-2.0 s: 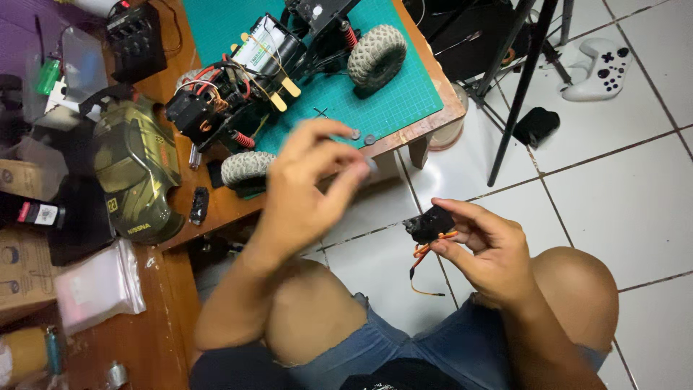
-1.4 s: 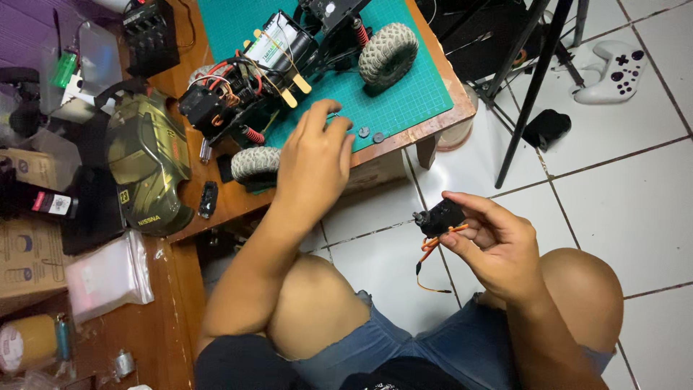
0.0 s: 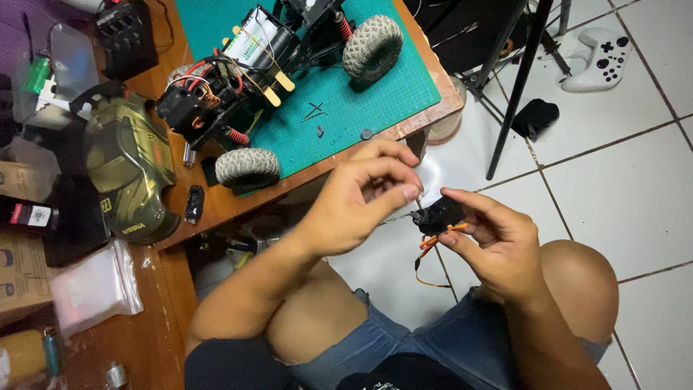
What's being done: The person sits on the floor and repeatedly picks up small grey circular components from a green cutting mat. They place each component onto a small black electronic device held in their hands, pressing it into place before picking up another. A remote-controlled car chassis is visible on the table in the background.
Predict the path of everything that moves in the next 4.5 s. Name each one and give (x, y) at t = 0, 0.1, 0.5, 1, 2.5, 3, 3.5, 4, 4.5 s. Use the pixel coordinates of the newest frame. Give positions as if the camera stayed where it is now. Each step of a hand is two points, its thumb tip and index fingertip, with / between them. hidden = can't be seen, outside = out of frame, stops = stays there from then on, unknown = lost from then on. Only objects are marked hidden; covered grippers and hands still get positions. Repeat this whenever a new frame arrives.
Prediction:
black servo with orange wires: (437, 216) (438, 216) (442, 215) (442, 218) (437, 220) (440, 221) (447, 225) (440, 226) (439, 223)
small grey gear: (418, 195) (423, 200) (433, 207) (426, 213) (415, 218) (415, 218) (415, 223) (406, 223) (399, 221)
left hand: (412, 195)/(414, 191) (419, 203)/(420, 199) (423, 211)/(422, 205) (419, 215)/(416, 209) (412, 218)/(406, 214) (412, 216)/(406, 217) (413, 225)/(412, 218) (411, 228)/(407, 219) (404, 234)/(400, 221)

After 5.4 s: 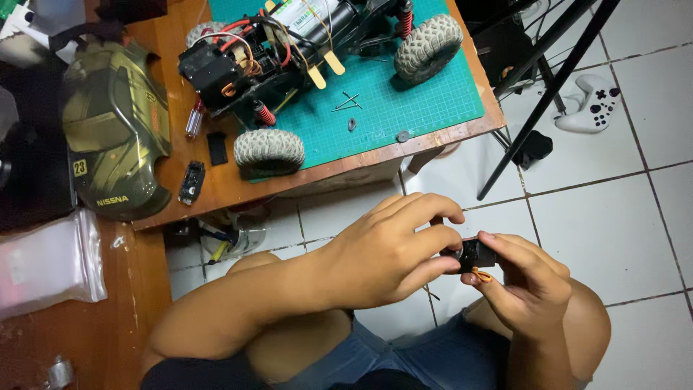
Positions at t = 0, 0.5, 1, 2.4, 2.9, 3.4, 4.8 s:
black servo with orange wires: (473, 255) (467, 261) (465, 261) (463, 260) (456, 262) (456, 263) (457, 248)
small grey gear: (457, 252) (452, 258) (450, 258) (449, 254) (444, 261) (447, 260) (458, 255)
left hand: (451, 270)/(452, 248) (433, 265)/(447, 256) (436, 265)/(436, 256) (437, 260)/(434, 253) (435, 265)/(438, 251) (435, 264)/(441, 252) (447, 258)/(448, 243)
right hand: (470, 270)/(484, 233) (465, 274)/(480, 238) (464, 275)/(478, 239) (462, 275)/(479, 237) (457, 278)/(465, 237) (455, 281)/(464, 238) (455, 265)/(454, 220)

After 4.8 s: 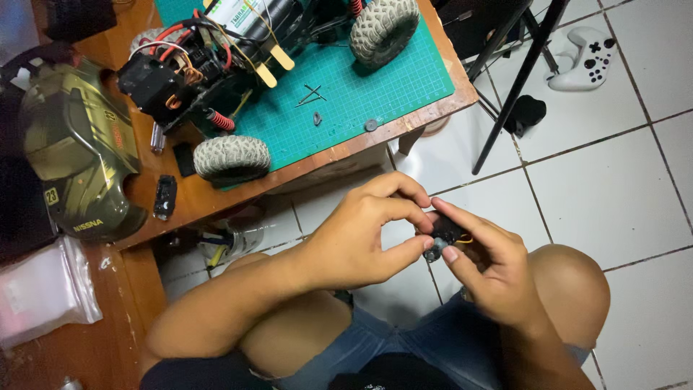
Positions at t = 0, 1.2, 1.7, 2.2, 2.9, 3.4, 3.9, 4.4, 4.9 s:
small grey gear: (439, 244) (438, 239) (436, 240) (438, 241) (433, 224) (435, 227) (432, 228) (439, 221) (440, 222)
left hand: (427, 248)/(428, 232) (431, 240)/(423, 230) (432, 235)/(425, 228) (435, 234)/(427, 228) (421, 209)/(417, 203) (426, 227)/(420, 219) (420, 220)/(412, 205) (315, 127)/(311, 98) (324, 130)/(312, 112)
right hand: (444, 250)/(440, 204) (436, 240)/(435, 202) (442, 240)/(436, 203) (445, 238)/(441, 200) (445, 242)/(444, 201) (440, 247)/(441, 206) (443, 247)/(446, 205) (448, 240)/(451, 199) (450, 242)/(454, 199)

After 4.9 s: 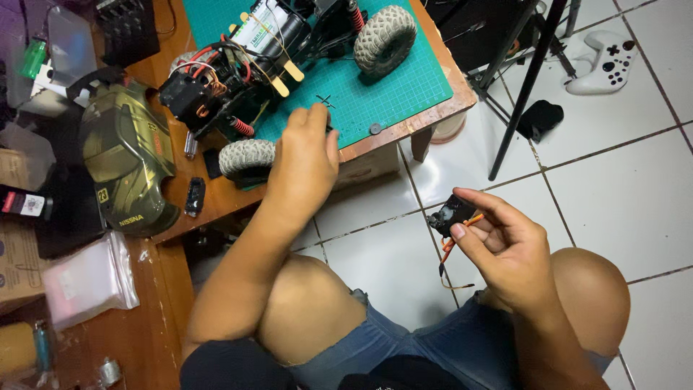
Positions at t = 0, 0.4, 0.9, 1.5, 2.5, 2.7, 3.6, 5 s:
small grey gear: hidden hidden (437, 202) (449, 213) (442, 215) (439, 215) (439, 211) (446, 213)
left hand: (337, 134)/(327, 119) (400, 181)/(394, 169) (424, 207)/(434, 193) (444, 222)/(444, 208) (433, 219)/(433, 208) (430, 218)/(430, 205) (430, 215)/(432, 205) (384, 135)/(378, 119)
right hand: (456, 232)/(459, 192) (453, 235)/(456, 194) (452, 238)/(457, 194) (449, 237)/(456, 195) (441, 241)/(449, 197) (441, 241)/(449, 197) (440, 241)/(448, 198) (451, 238)/(454, 196)

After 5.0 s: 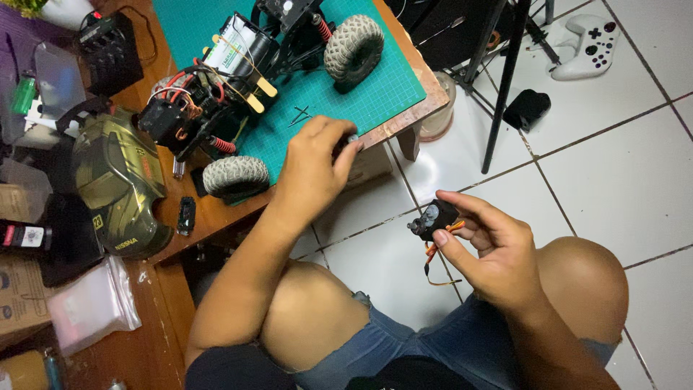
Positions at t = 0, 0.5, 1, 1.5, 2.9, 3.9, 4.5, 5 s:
small grey gear: (353, 139) (419, 209) (426, 213) stops
left hand: (363, 140)/(356, 125) (409, 215)/(414, 195) (417, 225)/(424, 203) (419, 226)/(423, 204) (422, 225)/(420, 205) (417, 215)/(418, 198) stops

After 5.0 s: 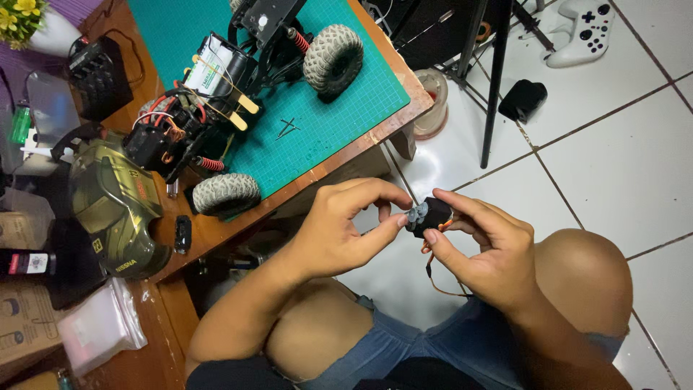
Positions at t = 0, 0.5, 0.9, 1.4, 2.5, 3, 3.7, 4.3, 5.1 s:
black servo with orange wires: (430, 216) (430, 216) (429, 215) (434, 213) (431, 217) (431, 216) (429, 216) (379, 198) (367, 176)
small grey gear: (422, 208) (422, 208) (423, 208) (429, 203) (421, 208) (421, 211) (431, 209) (379, 187) (365, 165)
small grey gear: (413, 216) (414, 216) (414, 216) (419, 210) (414, 215) (416, 217) (422, 216) (376, 195) (363, 173)
left hand: (402, 220)/(406, 201) (403, 226)/(406, 204) (401, 220)/(406, 205) (400, 221)/(404, 194) (404, 226)/(405, 209) (408, 227)/(406, 211) (216, 176)/(194, 156) outside (161, 385)/(157, 388)
right hand: (431, 235)/(438, 190) (430, 236)/(437, 190) (432, 235)/(437, 191) (435, 232)/(441, 188) (430, 237)/(437, 192) (428, 234)/(438, 190) (432, 232)/(436, 190) (386, 210)/(384, 183) (380, 187)/(373, 167)

